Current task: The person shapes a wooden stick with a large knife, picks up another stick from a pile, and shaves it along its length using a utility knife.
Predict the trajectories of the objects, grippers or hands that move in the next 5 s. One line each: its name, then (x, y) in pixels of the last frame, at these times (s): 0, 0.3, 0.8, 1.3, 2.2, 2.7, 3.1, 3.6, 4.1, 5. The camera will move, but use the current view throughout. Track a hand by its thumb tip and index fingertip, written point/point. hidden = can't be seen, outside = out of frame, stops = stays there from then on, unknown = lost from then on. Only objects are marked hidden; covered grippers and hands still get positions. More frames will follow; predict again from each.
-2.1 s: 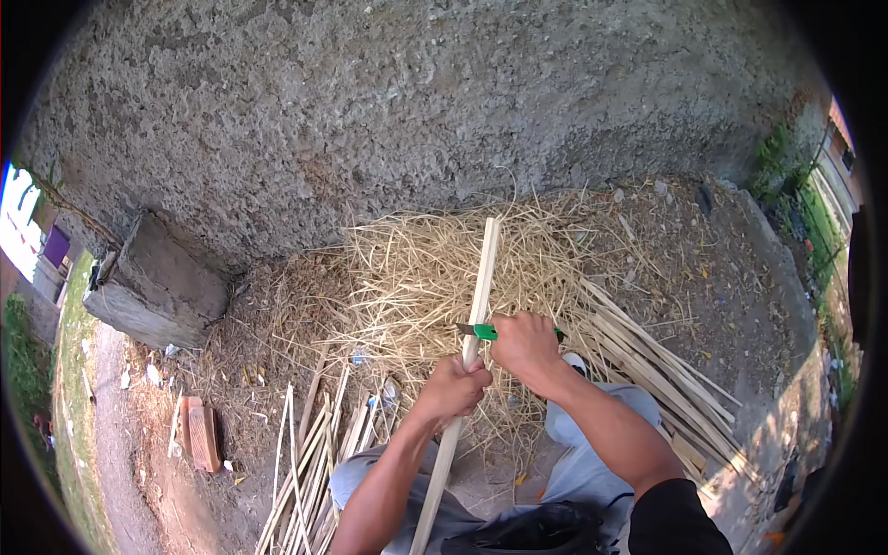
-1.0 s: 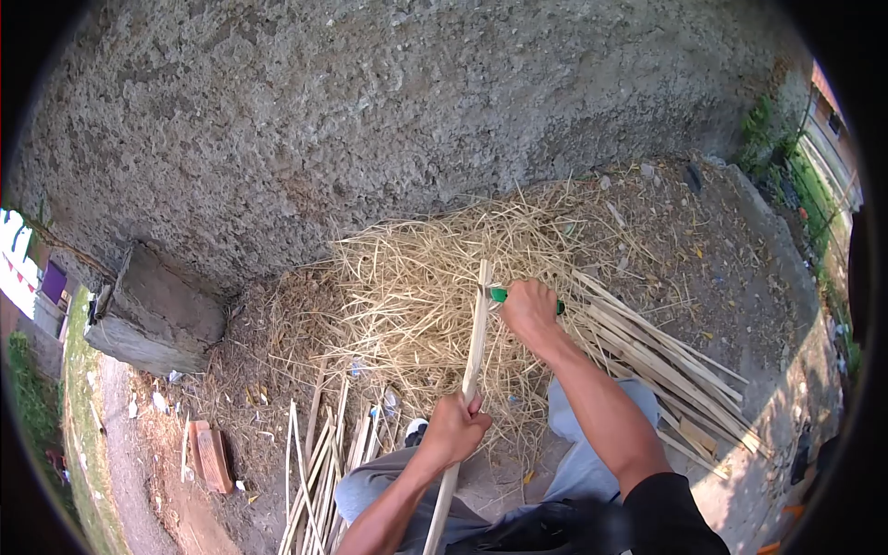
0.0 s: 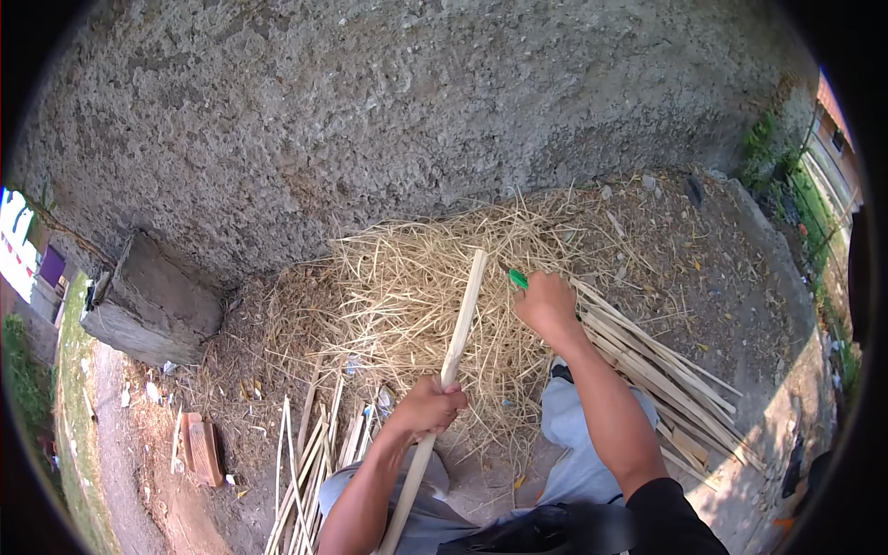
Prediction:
long flat bamboo strip: (444, 394) (442, 393) (454, 408) (454, 413) (449, 400) (464, 390) (471, 390) (465, 391) (469, 398) (471, 391)
green utility knife: (522, 280) (491, 323) (495, 305) (486, 306) (533, 266) (550, 267) (548, 261) (540, 253) (559, 262) (522, 307)
left hand: (464, 399)/(451, 403) (465, 406)/(451, 408) (477, 424)/(460, 421) (478, 423)/(461, 423) (465, 426)/(448, 427) (481, 412)/(465, 418) (487, 416)/(471, 416) (481, 417)/(464, 419) (486, 423)/(468, 426) (487, 396)/(483, 407)
right hand: (523, 297)/(530, 298) (497, 329)/(500, 331) (502, 306)/(504, 312) (501, 318)/(500, 320) (529, 282)/(539, 282) (514, 269)/(511, 261) (515, 262)/(521, 263) (509, 258)/(513, 264) (529, 249)/(528, 261) (488, 308)/(497, 312)

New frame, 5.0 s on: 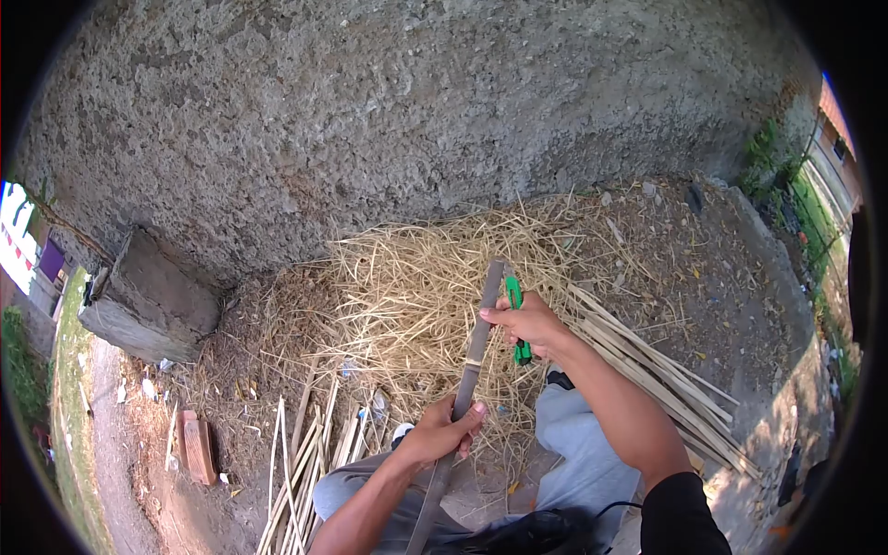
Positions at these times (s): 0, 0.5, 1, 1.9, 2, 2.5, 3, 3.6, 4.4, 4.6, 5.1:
long flat bamboo strip: (463, 397) (450, 398) (453, 399) (442, 394) (447, 396) (451, 392) (292, 253) (466, 241) (443, 268) (461, 271) (481, 293)
green utility knife: (518, 314) (489, 353) (483, 347) (533, 289) (530, 289) (524, 321) (477, 389) (479, 365) (520, 330) (509, 341) (499, 337)
left hand: (479, 402)/(475, 413) (445, 382)/(461, 409) (444, 392)/(449, 409) (455, 385)/(446, 403) (464, 387)/(450, 401) (451, 407)/(436, 385) (351, 359)/(343, 326) (460, 370)/(482, 390) (432, 435)/(452, 451) (444, 445)/(459, 458) (444, 422)/(478, 439)
right hand: (482, 314)/(492, 318) (492, 354)/(499, 355) (489, 344)/(491, 348) (523, 306)/(536, 307) (511, 310)/(524, 306) (512, 330)/(492, 313) (457, 389)/(454, 378) (461, 366)/(464, 353) (497, 326)/(492, 344) (488, 316)/(472, 340) (456, 344)/(463, 345)

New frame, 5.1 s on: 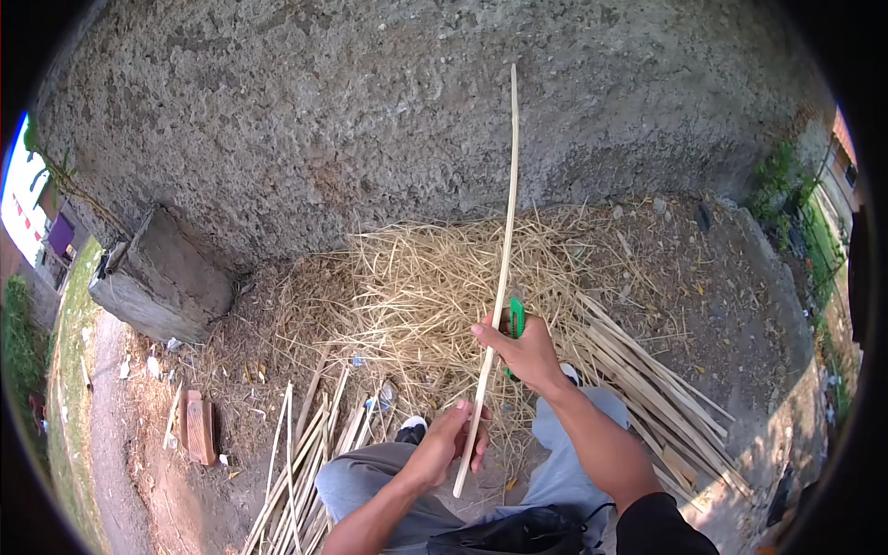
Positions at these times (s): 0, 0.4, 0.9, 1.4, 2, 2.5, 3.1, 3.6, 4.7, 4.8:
long flat bamboo strip: (502, 284) (504, 303) (485, 280) (492, 270) (545, 273) (541, 259) (543, 298) (554, 295) (571, 287) (570, 284)
green utility knife: (516, 325) (504, 327) (506, 339) (516, 340) (526, 335) (520, 336) (557, 313) (568, 311) (534, 331) (530, 334)
left hand: (461, 401)/(490, 419) (457, 392)/(478, 412) (456, 389)/(475, 409) (465, 391)/(468, 404) (482, 397)/(456, 385) (462, 376)/(457, 387) (372, 355)/(395, 355) (369, 352)/(378, 336) (465, 364)/(450, 337) (468, 363)/(458, 340)
right hand: (478, 328)/(482, 331) (470, 346)/(486, 350) (480, 345)/(490, 346) (488, 329)/(484, 334) (499, 334)/(493, 325) (493, 340)/(482, 328) (536, 309)/(530, 295) (548, 299)/(548, 288) (507, 327)/(505, 313) (502, 333)/(498, 319)

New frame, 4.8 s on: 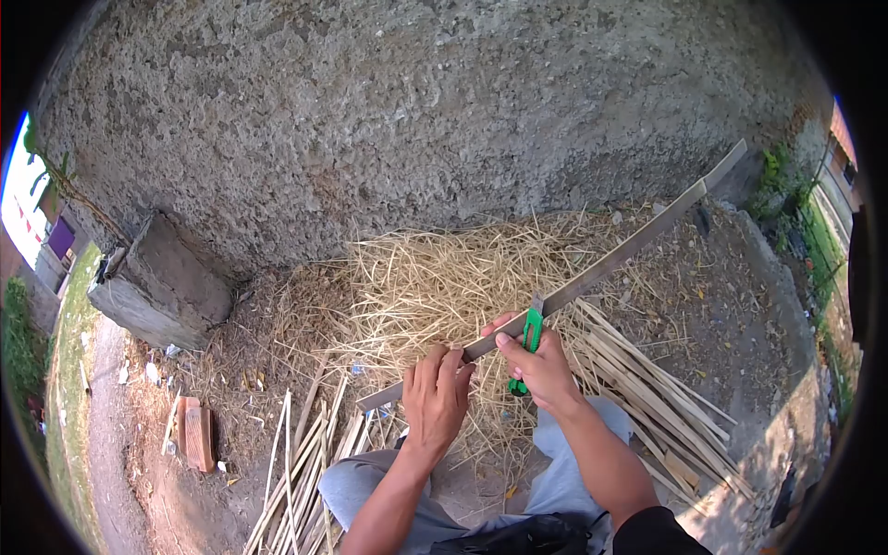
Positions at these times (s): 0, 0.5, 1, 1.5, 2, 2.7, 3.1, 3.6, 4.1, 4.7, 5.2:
long flat bamboo strip: (569, 290) (559, 259) (474, 306) (470, 313) (475, 312) (462, 317) (472, 311) (475, 310) (469, 312) (476, 318) (505, 343)
green utility knife: (529, 341) (530, 337) (493, 353) (479, 376) (491, 378) (488, 308) (500, 300) (507, 237) (491, 321) (493, 379) (531, 275)
left hand: (466, 371)/(455, 348) (464, 387)/(462, 391) (449, 396)/(467, 415) (447, 391)/(467, 409) (454, 390)/(470, 410) (440, 391)/(453, 414) (452, 392)/(461, 414) (455, 389)/(462, 416) (448, 388)/(458, 410) (457, 388)/(469, 413) (481, 399)/(492, 431)
right hand: (500, 340)/(496, 326) (484, 348)/(496, 353) (477, 358)/(488, 361) (481, 380)/(493, 379) (499, 376)/(505, 379) (498, 303)/(502, 306) (507, 300)/(508, 305) (515, 235)/(517, 238) (491, 331)/(499, 335) (505, 376)/(506, 378) (539, 276)/(540, 281)

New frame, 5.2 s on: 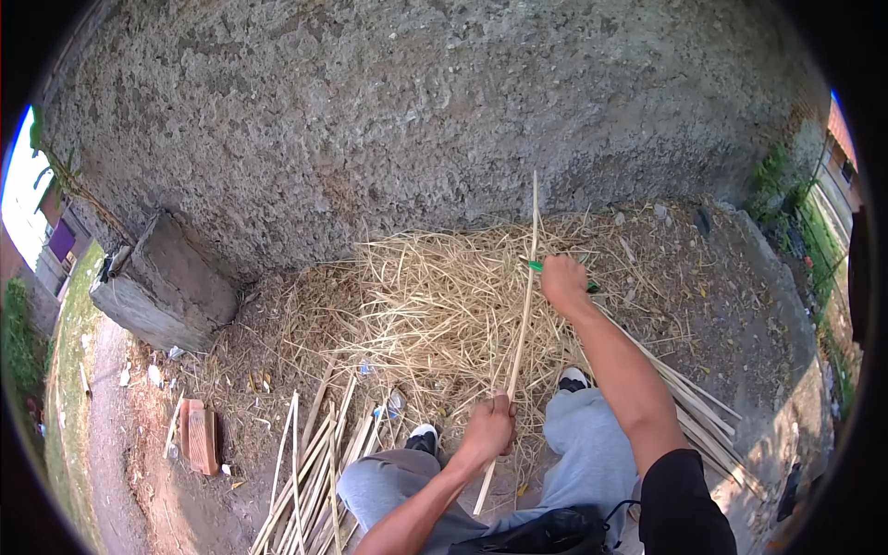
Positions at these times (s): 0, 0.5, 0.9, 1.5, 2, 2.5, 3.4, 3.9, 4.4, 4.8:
long flat bamboo strip: (523, 333) (505, 292) (522, 288) (522, 273) (548, 264) (549, 253) (514, 264) (504, 261) (506, 261) (497, 275)
green utility knife: (544, 269) (541, 277) (528, 335) (534, 337) (548, 330) (557, 308) (510, 333) (510, 351) (511, 358) (517, 346)
left hand: (501, 389)/(512, 420) (474, 387)/(487, 416) (469, 409)/(476, 434) (483, 397)/(481, 410) (497, 392)/(476, 385) (506, 374)/(486, 370) (502, 364)/(493, 366) (488, 373)/(479, 375) (475, 386)/(466, 383) (491, 392)/(481, 389)
right hand: (551, 270)/(552, 276) (514, 290)/(521, 294) (512, 344)/(512, 343) (501, 331)/(499, 334) (514, 322)/(512, 326) (522, 301)/(519, 304) (516, 340)/(514, 327) (512, 355)/(508, 335) (508, 365)/(514, 356) (526, 344)/(527, 345)

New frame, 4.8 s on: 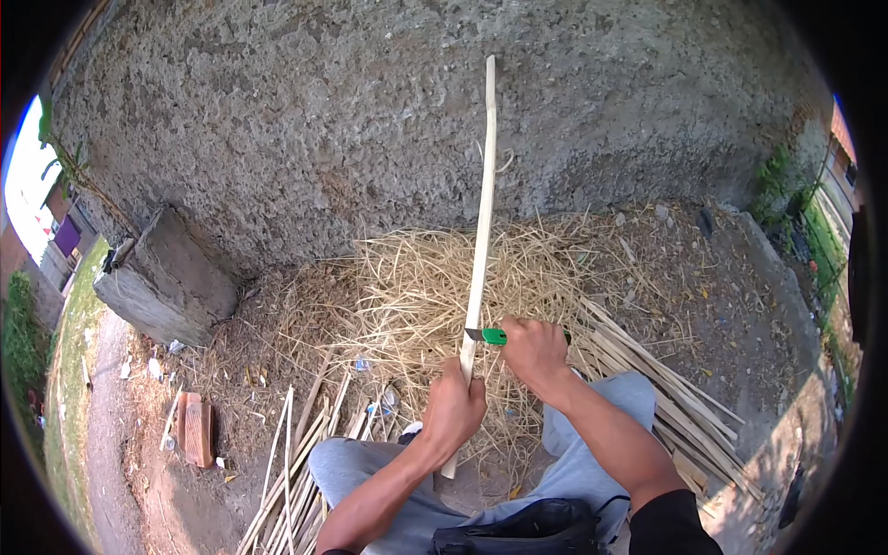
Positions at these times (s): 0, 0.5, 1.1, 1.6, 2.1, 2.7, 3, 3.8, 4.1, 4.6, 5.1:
long flat bamboo strip: (480, 261) (484, 275) (487, 303) (472, 325) (479, 323) (488, 322) (516, 309) (507, 297) (486, 295) (480, 291) (494, 308)
green utility knife: (502, 336) (508, 334) (520, 244) (533, 220) (540, 239) (553, 275) (572, 264) (537, 307) (498, 358) (492, 350) (514, 305)
left hand: (472, 380)/(463, 377) (477, 394)/(468, 389) (469, 430)/(461, 429) (409, 501)/(407, 494) unknown
right hand: (512, 333)/(513, 335) (517, 326)/(517, 328) (532, 244)/(530, 249) (544, 221)/(545, 223) unknown

